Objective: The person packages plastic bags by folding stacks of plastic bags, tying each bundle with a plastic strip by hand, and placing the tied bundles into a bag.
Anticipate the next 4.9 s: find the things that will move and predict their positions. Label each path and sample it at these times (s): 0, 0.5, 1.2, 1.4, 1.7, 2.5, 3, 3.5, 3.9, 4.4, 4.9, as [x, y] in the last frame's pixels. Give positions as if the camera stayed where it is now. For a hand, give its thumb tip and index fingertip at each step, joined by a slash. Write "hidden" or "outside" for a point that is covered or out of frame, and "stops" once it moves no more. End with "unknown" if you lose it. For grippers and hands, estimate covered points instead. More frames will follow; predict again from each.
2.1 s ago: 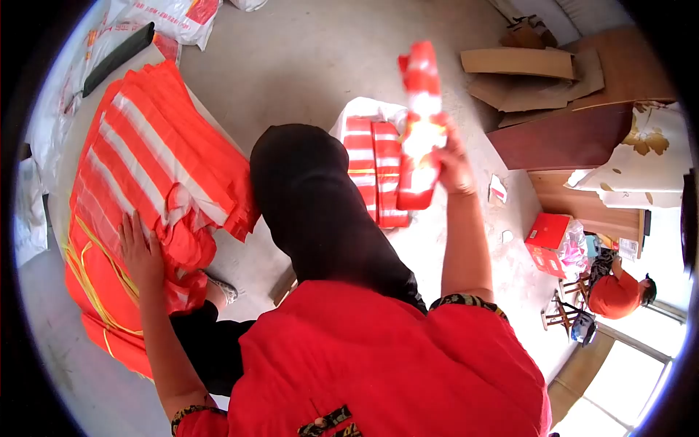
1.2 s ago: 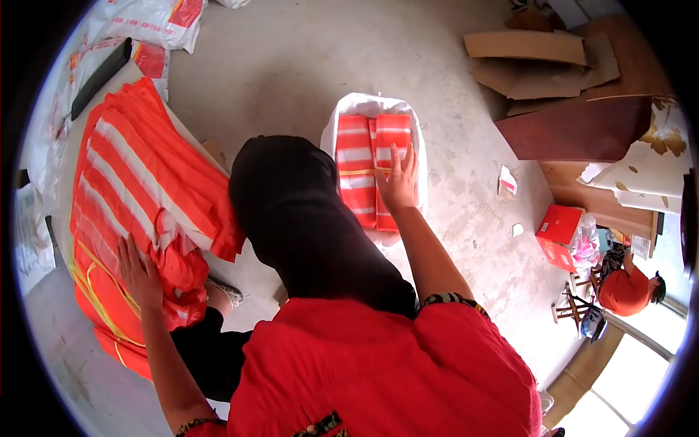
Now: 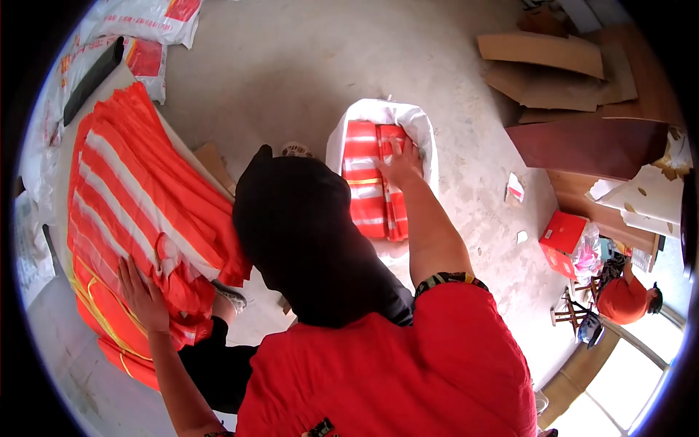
stack of red-and-white striped plastic bags: [135, 197] [135, 197] [135, 197] [135, 197] [135, 197] [123, 204] [117, 211] [115, 209] [118, 211] [127, 229] [119, 235]
left hand: [144, 276]/[129, 256] [144, 277]/[128, 258] [133, 291]/[120, 271] [133, 298]/[118, 280] [139, 285]/[119, 268] [137, 281]/[127, 272] [106, 289]/[105, 281] [103, 304]/[106, 290] [116, 307]/[113, 295] [138, 324]/[127, 300] [123, 322]/[122, 309]
right hand: [374, 161]/[390, 134] [381, 208]/[390, 181] [338, 113]/[344, 77] [147, 233]/[119, 205] [134, 236]/[116, 233] [134, 256]/[136, 247] [122, 267]/[127, 255] [111, 255]/[117, 254] [111, 252]/[115, 255] [145, 316]/[128, 314] [144, 336]/[132, 339]

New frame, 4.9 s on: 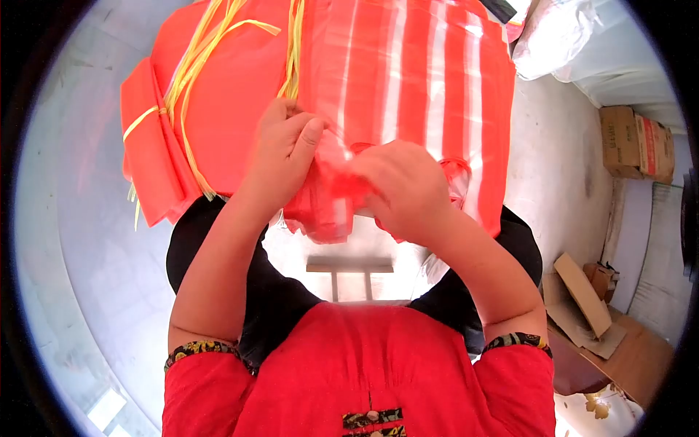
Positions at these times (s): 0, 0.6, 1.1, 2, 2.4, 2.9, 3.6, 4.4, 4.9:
stack of red-and-white striped plastic bags: [410, 87] [407, 75] [405, 80] [414, 81] [414, 78] [414, 77] [416, 70] [419, 75] [414, 86]
left hand: [318, 122]/[321, 109] [360, 117]/[356, 109] [399, 148]/[414, 139] [410, 135]/[410, 134] [412, 124]/[414, 127] [406, 121]/[413, 122] [398, 112]/[401, 125] [406, 125]/[410, 128] [401, 152]/[416, 143]
right hand: [362, 187]/[349, 166] [427, 136]/[422, 119] [440, 146]/[435, 120] [516, 128]/[512, 114] [511, 136]/[510, 116] [510, 138]/[506, 121] [516, 118]/[503, 106] [504, 175]/[514, 140] [494, 224]/[482, 214]

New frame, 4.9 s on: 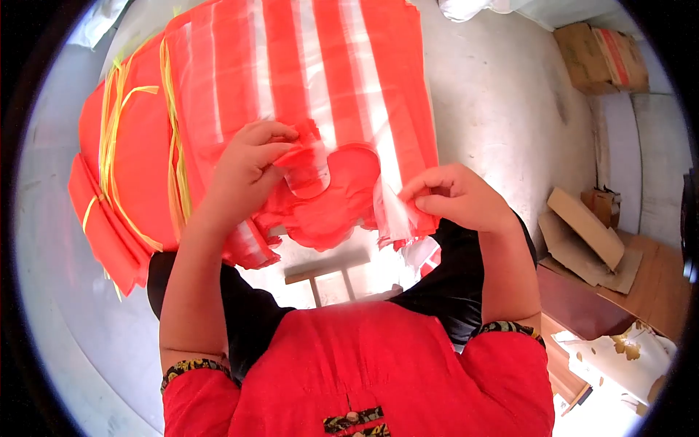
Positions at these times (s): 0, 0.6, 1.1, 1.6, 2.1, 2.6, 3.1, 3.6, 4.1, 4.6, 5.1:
stack of red-and-white striped plastic bags: [306, 76] [293, 77] [282, 77] [284, 76] [280, 77] [279, 78] [282, 76] [280, 75] [281, 72] [287, 73] [289, 71]
left hand: [283, 162]/[293, 147] [284, 174]/[303, 158] [285, 177]/[301, 160] [285, 174]/[301, 158] [283, 176]/[296, 162] [289, 175]/[299, 161] [287, 188]/[300, 174] [287, 188]/[295, 172] [289, 184]/[294, 172] [295, 178]/[301, 159] [293, 152]/[284, 147]
right hand: [419, 204]/[400, 197] [371, 155]/[340, 139] [350, 133]/[320, 122] [338, 143]/[313, 122] [331, 146]/[309, 137] [318, 131]/[298, 130] [305, 129]/[291, 119] [316, 114]/[306, 98] [304, 123]/[296, 112] [299, 126]/[293, 114] [359, 103]/[349, 105]

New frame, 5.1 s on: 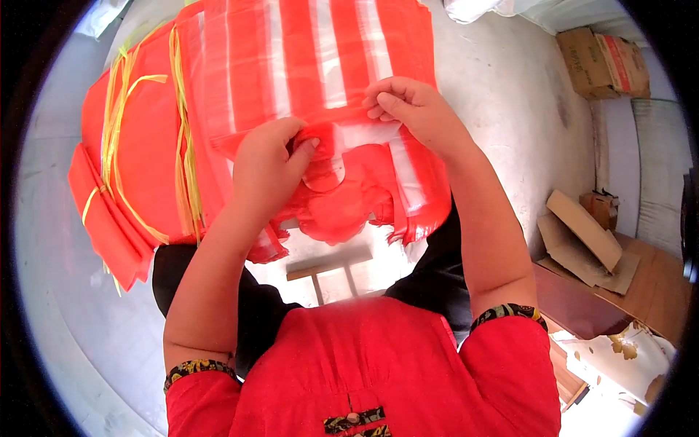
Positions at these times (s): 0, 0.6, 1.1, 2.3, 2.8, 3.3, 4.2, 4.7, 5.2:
stack of red-and-white striped plastic bags: [308, 63] [305, 65] [304, 63] [304, 106] [310, 105] [309, 103] [321, 111] stops
left hand: [310, 144]/[299, 139] [304, 139]/[303, 122] [290, 148]/[303, 118] [239, 147]/[231, 150] [235, 135]/[226, 132] [235, 177]/[230, 134] [221, 133]/[224, 139] [229, 126]/[217, 132] [297, 166]/[303, 115]
right hand: [377, 99]/[366, 101] [339, 150]/[321, 133] [343, 146]/[322, 126] [344, 122]/[356, 124] [406, 134]/[401, 118] [402, 161]/[393, 123] [415, 96]/[410, 99] [420, 92]/[423, 91] [329, 174]/[312, 121]

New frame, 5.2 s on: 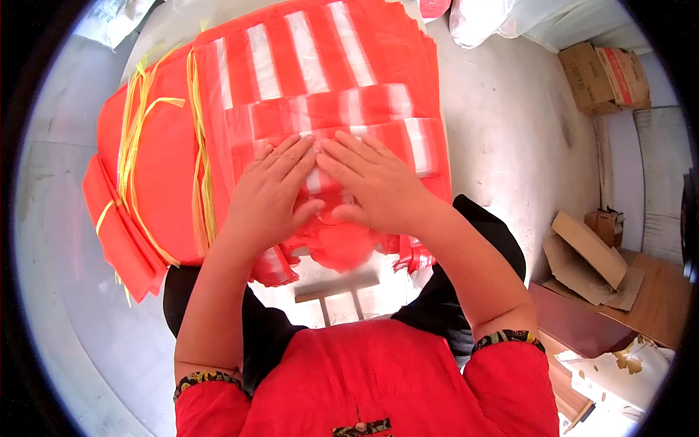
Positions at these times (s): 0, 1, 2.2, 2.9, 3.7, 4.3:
stack of red-and-white striped plastic bags: [332, 144] [318, 128] [329, 161] [347, 157] stops
left hand: [309, 197]/[314, 150] [279, 163]/[279, 112] [256, 180]/[265, 141] [278, 180]/[286, 136] [258, 181]/[280, 140] [266, 176]/[290, 143]
right hand: [339, 206]/[323, 157] [355, 147]/[348, 103] [399, 136]/[382, 102] [427, 149]/[393, 105] [399, 134]/[395, 114] [402, 124]/[407, 121]

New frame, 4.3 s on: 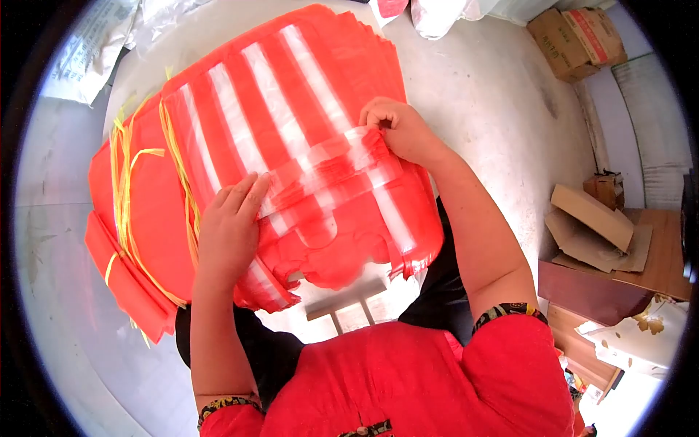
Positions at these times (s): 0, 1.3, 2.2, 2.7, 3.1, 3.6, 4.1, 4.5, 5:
stack of red-and-white striped plastic bags: [321, 181] [302, 195] [276, 206] [272, 210] [271, 208] [297, 188] [292, 186] stops
left hand: [249, 212]/[264, 178] [267, 242]/[268, 196] [176, 222]/[189, 208] [201, 220]/[211, 203] [200, 213]/[208, 200] [201, 205]/[205, 202] stops
right hand: [370, 136]/[374, 133] [320, 192]/[297, 159] [348, 203]/[323, 148] [352, 195]/[315, 154] [352, 174]/[329, 129] [393, 120]/[387, 114] [366, 123]/[366, 114] [365, 134]/[373, 124] [370, 136]/[374, 136]

